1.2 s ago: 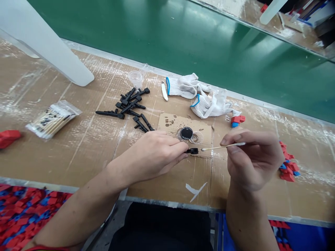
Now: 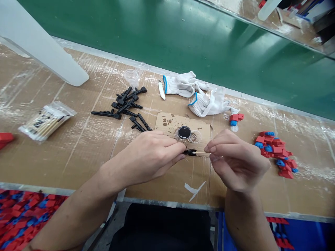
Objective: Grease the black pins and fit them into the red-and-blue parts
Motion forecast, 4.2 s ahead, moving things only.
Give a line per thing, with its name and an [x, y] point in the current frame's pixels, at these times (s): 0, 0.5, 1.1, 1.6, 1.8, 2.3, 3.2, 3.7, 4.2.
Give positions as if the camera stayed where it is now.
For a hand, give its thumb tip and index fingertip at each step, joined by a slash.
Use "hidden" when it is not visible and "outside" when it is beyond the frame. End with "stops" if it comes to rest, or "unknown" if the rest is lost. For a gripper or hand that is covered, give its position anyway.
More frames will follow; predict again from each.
cotton swab: [203, 153] [202, 154] [201, 154] [201, 155] [202, 154] [202, 155] [203, 155] [206, 136] [201, 141]
black plastic pin: [188, 152] [187, 153] [187, 153] [186, 153] [187, 152] [186, 153] [188, 153] [191, 158] [183, 150]
left hand: [185, 154]/[181, 153] [184, 154]/[181, 154] [185, 155]/[180, 155] [182, 153]/[179, 155] [183, 154]/[180, 154] [183, 154]/[180, 154] [183, 154]/[180, 155] [184, 158]/[187, 157] [180, 153]/[185, 152]
right hand: [209, 156]/[208, 156] [206, 156]/[207, 155] [207, 155]/[208, 155] [207, 155]/[209, 156] [207, 155]/[209, 155] [208, 155]/[209, 155] [207, 155]/[209, 155] [215, 140]/[213, 140] [276, 156]/[281, 140]

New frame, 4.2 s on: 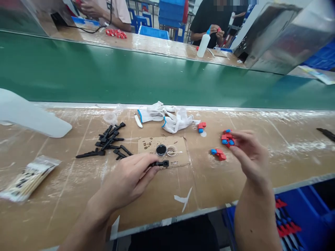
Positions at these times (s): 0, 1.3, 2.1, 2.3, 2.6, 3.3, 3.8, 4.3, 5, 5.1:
black plastic pin: [159, 164] [187, 196] [184, 195] [183, 195] [183, 197] [183, 201] [182, 201] [181, 199] [190, 204] [190, 209]
red-and-blue plastic part: [219, 154] [201, 186] [200, 186] [199, 187] [199, 189] [200, 193] [199, 192] [199, 192] [211, 210] [211, 217]
left hand: [157, 167]/[161, 165] [191, 205]/[182, 193] [191, 205]/[189, 176] [191, 204]/[188, 177] [191, 206]/[186, 179] [194, 213]/[188, 187] [193, 214]/[186, 187] [192, 209]/[188, 188] [199, 214]/[192, 214] [197, 218]/[193, 217]
right hand: [226, 147]/[224, 135] [192, 211]/[197, 178] [190, 204]/[195, 177] [190, 201]/[195, 178] [189, 201]/[193, 182] [189, 221]/[194, 185] [189, 220]/[192, 180] [189, 208]/[191, 183] [199, 235]/[199, 200] [201, 246]/[201, 205]

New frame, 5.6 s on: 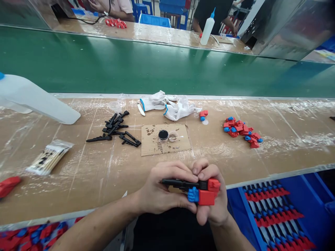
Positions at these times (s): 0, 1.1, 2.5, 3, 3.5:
black plastic pin: [183, 185] [217, 205] [293, 222] stops
red-and-blue plastic part: [205, 195] [231, 211] [305, 236] [307, 239] [309, 239]
left hand: [203, 222]/[200, 185] [215, 210]/[220, 192] unknown
right hand: [203, 226]/[200, 181] [232, 223]/[233, 203] [314, 237]/[317, 240] [317, 238]/[316, 240] [324, 242]/[322, 242]

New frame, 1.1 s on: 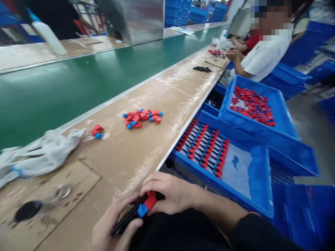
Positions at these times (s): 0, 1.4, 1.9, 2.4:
black plastic pin: [128, 218] [221, 137] stops
red-and-blue plastic part: [148, 203] [227, 139] stops
right hand: [146, 218]/[142, 197] [229, 136]/[231, 136] [230, 135]/[231, 136] [232, 135]/[232, 135]

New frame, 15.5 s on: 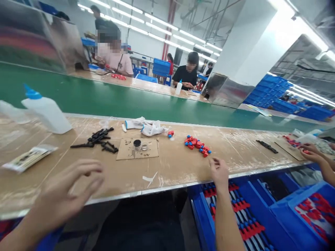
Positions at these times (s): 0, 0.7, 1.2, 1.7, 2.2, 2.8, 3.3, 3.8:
cotton swab: hidden [147, 146] [147, 146] [145, 143] [147, 142] [154, 138] [149, 137] [143, 140]
black plastic pin: [82, 146] [84, 142] [90, 138] [125, 129] [128, 132] [132, 134] [133, 134] [134, 135]
left hand: [93, 168]/[101, 156] [91, 150]/[95, 143] [89, 142]/[94, 139] [126, 135]/[128, 136] [128, 140]/[129, 142] [133, 141]/[133, 144] [135, 141]/[135, 145] [136, 142]/[136, 146]

